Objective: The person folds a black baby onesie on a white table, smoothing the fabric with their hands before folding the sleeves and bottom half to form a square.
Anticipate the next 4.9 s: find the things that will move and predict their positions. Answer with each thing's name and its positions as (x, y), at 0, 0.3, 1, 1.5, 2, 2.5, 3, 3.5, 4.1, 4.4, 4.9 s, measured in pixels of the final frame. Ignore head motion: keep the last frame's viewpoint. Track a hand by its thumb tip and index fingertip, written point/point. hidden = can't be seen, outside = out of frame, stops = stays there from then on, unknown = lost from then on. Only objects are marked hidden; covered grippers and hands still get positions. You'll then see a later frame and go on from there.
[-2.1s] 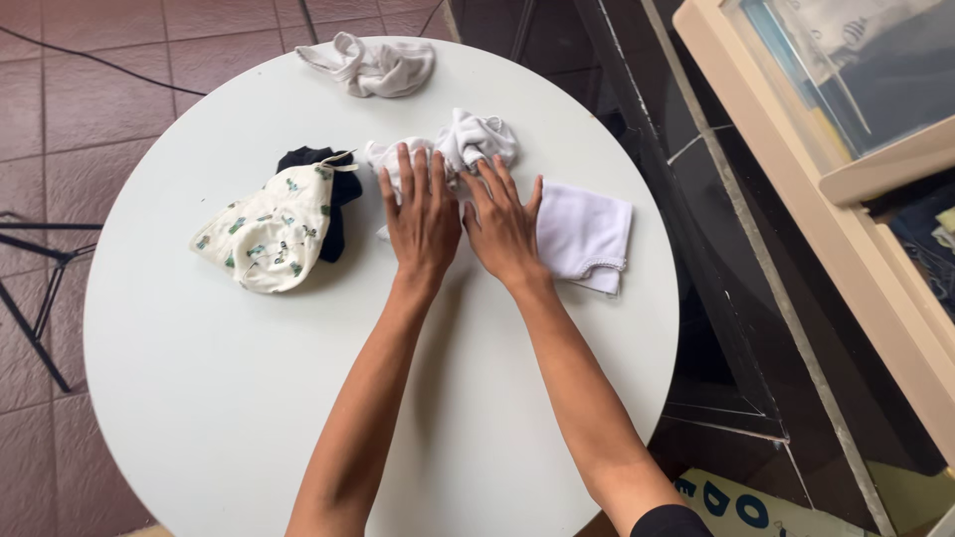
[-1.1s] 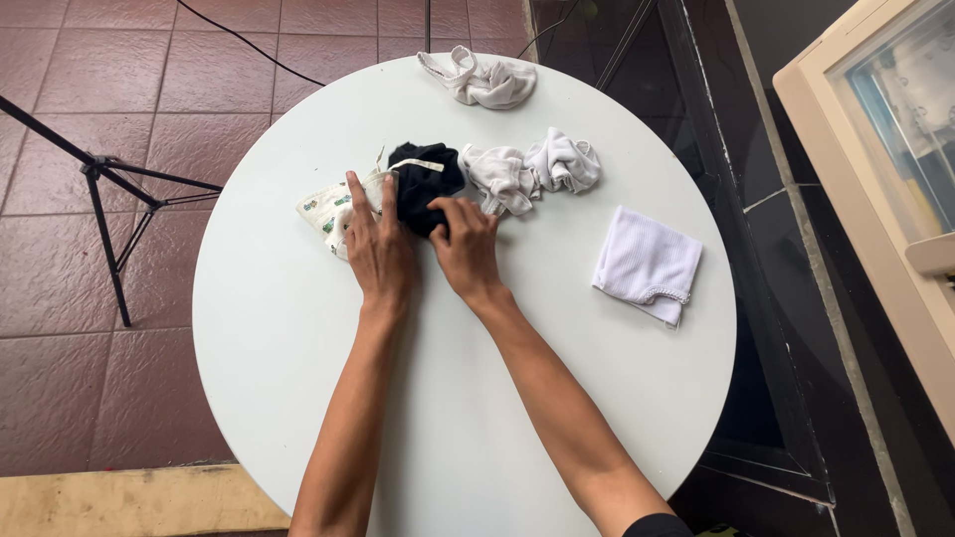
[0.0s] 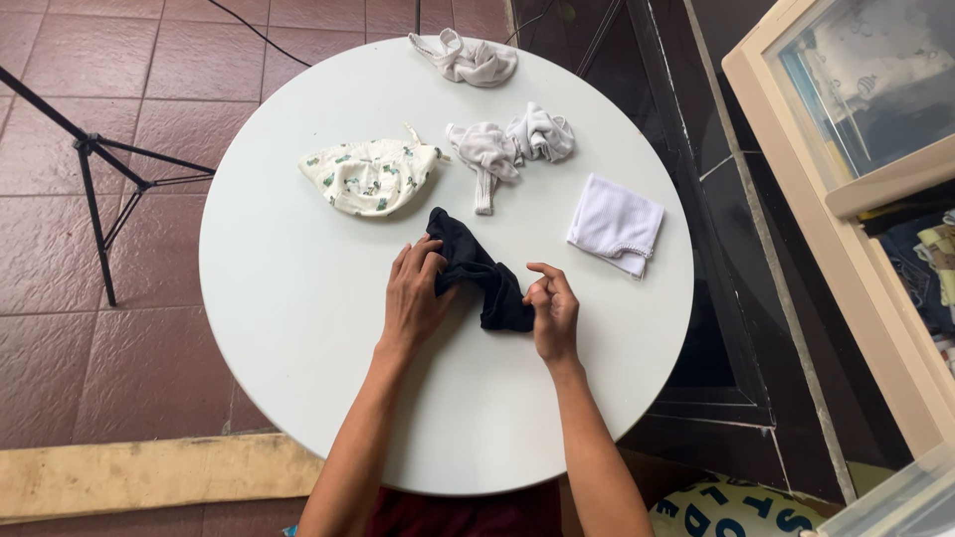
black baby onesie: (475, 272) (474, 280) (472, 290) (464, 299) (462, 307) (461, 304) (461, 293) (460, 300) (457, 293) (460, 290) (462, 305)
left hand: (453, 288)/(444, 265) (448, 306)/(448, 272) (402, 313)/(406, 292) (409, 320)/(415, 296) (435, 344)/(450, 309) (439, 319)/(423, 281) (413, 316)/(419, 283) (446, 337)/(439, 334) (423, 332)/(418, 322) (424, 334)/(432, 319) (454, 363)/(446, 360)
right hand: (533, 285)/(527, 269) (500, 302)/(510, 281) (580, 308)/(600, 285) (467, 330)/(473, 318) (445, 330)/(479, 294) (505, 289)/(510, 280) (557, 273)/(569, 255) (497, 339)/(490, 324) (521, 318)/(535, 297) (525, 319)/(537, 292) (514, 361)/(508, 349)

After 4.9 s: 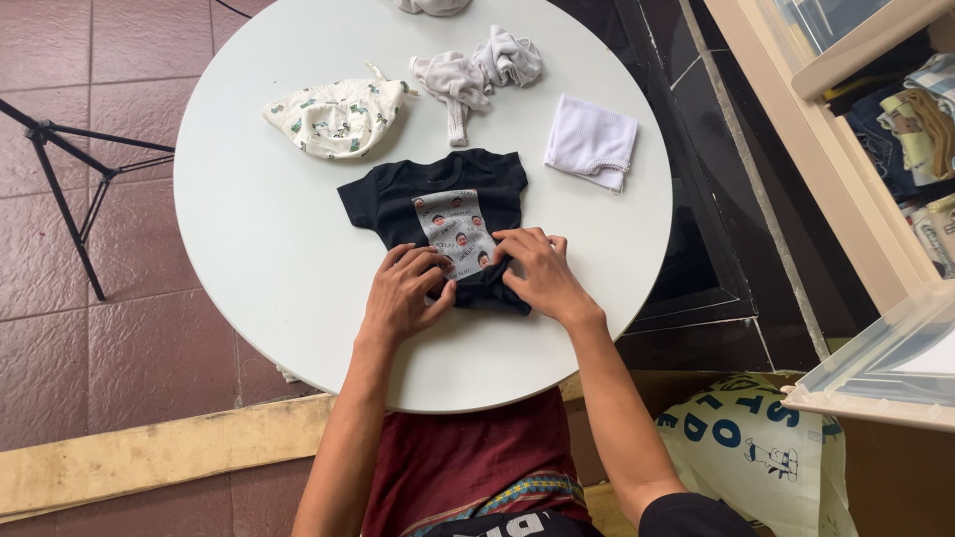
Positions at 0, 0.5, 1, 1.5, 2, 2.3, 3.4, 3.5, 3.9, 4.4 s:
black baby onesie: (451, 230) (451, 235) (449, 233) (438, 232) (437, 230) (440, 237) (451, 259) stops
left hand: (451, 282)/(443, 281) (447, 272)/(430, 281) (421, 254)/(397, 224) (404, 244)/(380, 209) (450, 272)/(434, 249) (477, 300)/(450, 257) (463, 352)/(447, 296) (464, 353)/(449, 299) (442, 313)/(425, 270) (412, 225)/(381, 194)
right hand: (508, 275)/(501, 265) (540, 262)/(530, 260) (499, 243)/(508, 209) (500, 214)/(518, 182) (499, 228)/(508, 193) (485, 289)/(487, 285) (514, 255)/(518, 238) (512, 248)/(521, 223) (493, 212)/(510, 176) (504, 210)/(524, 181)

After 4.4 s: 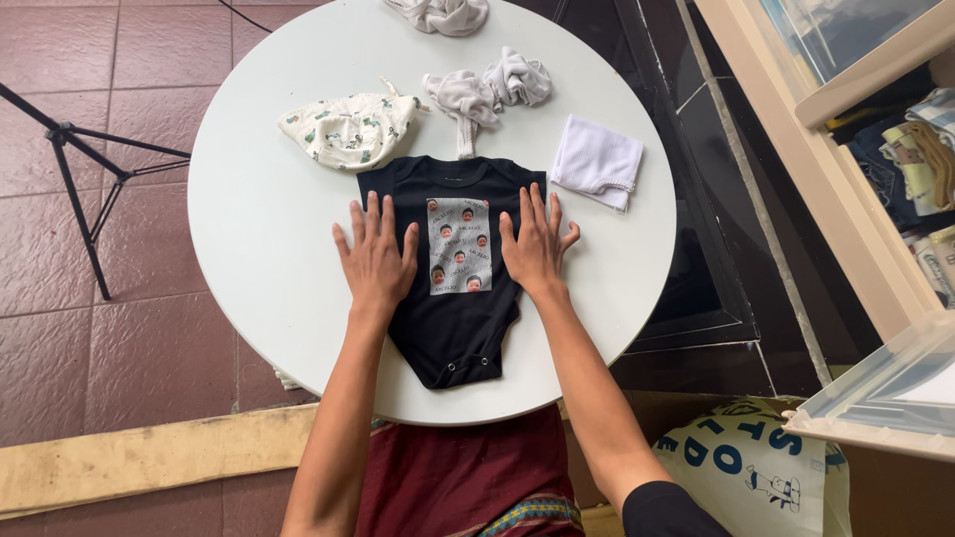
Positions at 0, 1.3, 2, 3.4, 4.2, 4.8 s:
black baby onesie: (457, 263) (452, 251) (452, 242) (454, 246) stops
left hand: (413, 228)/(384, 196) (506, 200)/(501, 170) (518, 206)/(504, 157) (525, 207)/(504, 176) (514, 209)/(518, 162) (506, 208)/(510, 164)
right hand: (505, 218)/(526, 190) (527, 206)/(543, 178) (527, 203)/(538, 169) (529, 204)/(533, 172) (523, 200)/(528, 189) (527, 208)/(522, 195)

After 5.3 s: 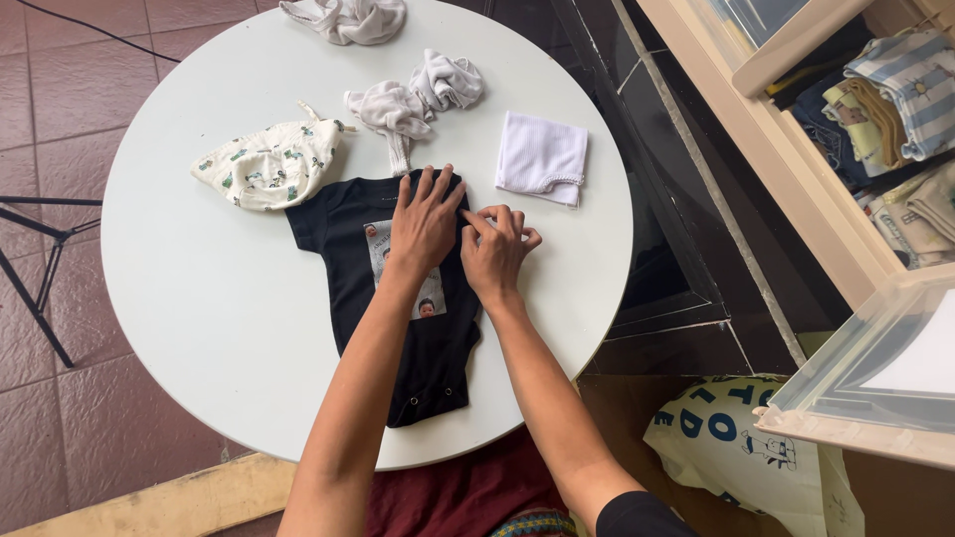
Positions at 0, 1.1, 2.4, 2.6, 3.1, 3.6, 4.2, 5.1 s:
left hand: (452, 214)/(460, 181) (441, 203)/(435, 164) (465, 359)/(450, 340) (459, 364)/(448, 357) (462, 362)/(453, 364) (461, 387)/(452, 373) (419, 405)/(389, 360) (417, 401)/(377, 361)
right hand: (473, 226)/(465, 215) (469, 230)/(469, 191) (471, 230)/(469, 206) (474, 241)/(470, 220) (490, 363)/(462, 346) (478, 366)/(474, 357) (487, 370)/(476, 360) (452, 381)/(449, 333)

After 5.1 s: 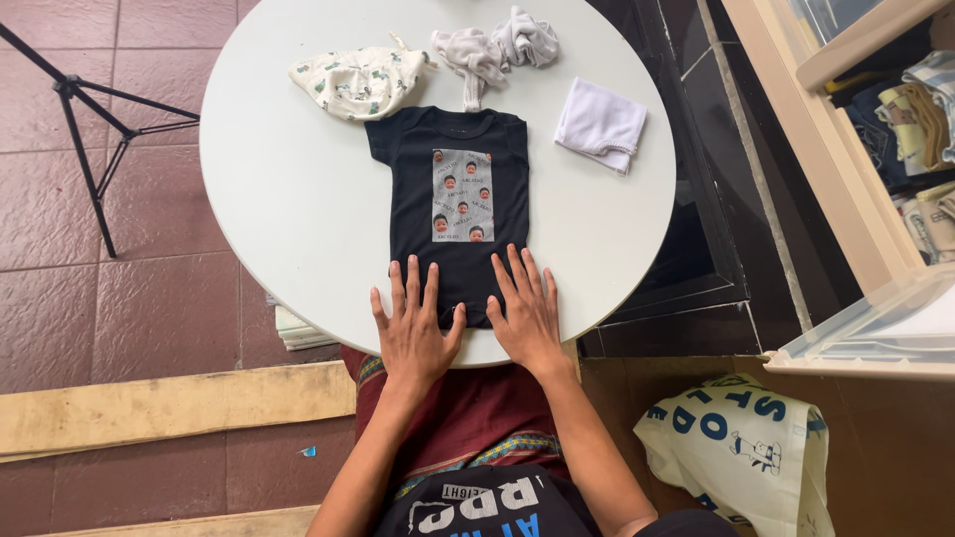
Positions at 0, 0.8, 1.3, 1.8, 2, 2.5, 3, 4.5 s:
left hand: (460, 308)/(430, 265) (460, 308)/(431, 263) (447, 300)/(418, 259) (392, 159)/(368, 167) (390, 146)/(368, 149) (397, 146)/(396, 125) (410, 148)/(398, 121) (405, 152)/(399, 149)
right hand: (492, 301)/(498, 256) (443, 253)/(451, 213) (431, 255)/(439, 213) (434, 255)/(439, 213) (433, 256)/(440, 214) (433, 256)/(439, 215) (433, 257)/(438, 216) (412, 158)/(389, 129)

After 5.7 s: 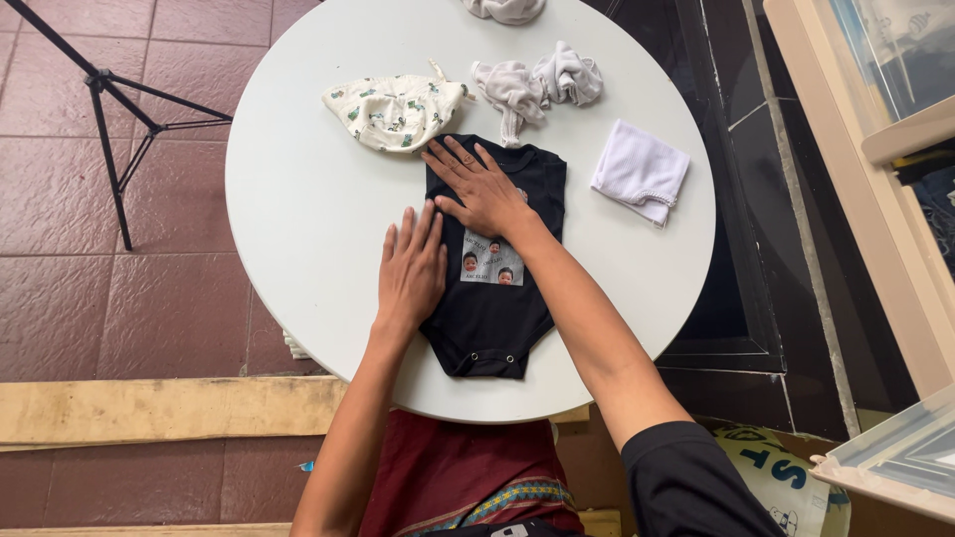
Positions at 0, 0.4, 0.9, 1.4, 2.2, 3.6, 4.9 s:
left hand: (442, 249)/(435, 213) (441, 286)/(428, 244) (449, 298)/(428, 248) (447, 296)/(443, 255) (448, 303)/(439, 253) (539, 339)/(530, 319) (531, 316)/(532, 304)
right hand: (436, 203)/(425, 154) (431, 215)/(422, 156) (430, 213)/(420, 154) (438, 231)/(456, 175) (463, 288)/(486, 238) (607, 291)/(581, 274) (552, 180)/(566, 153)

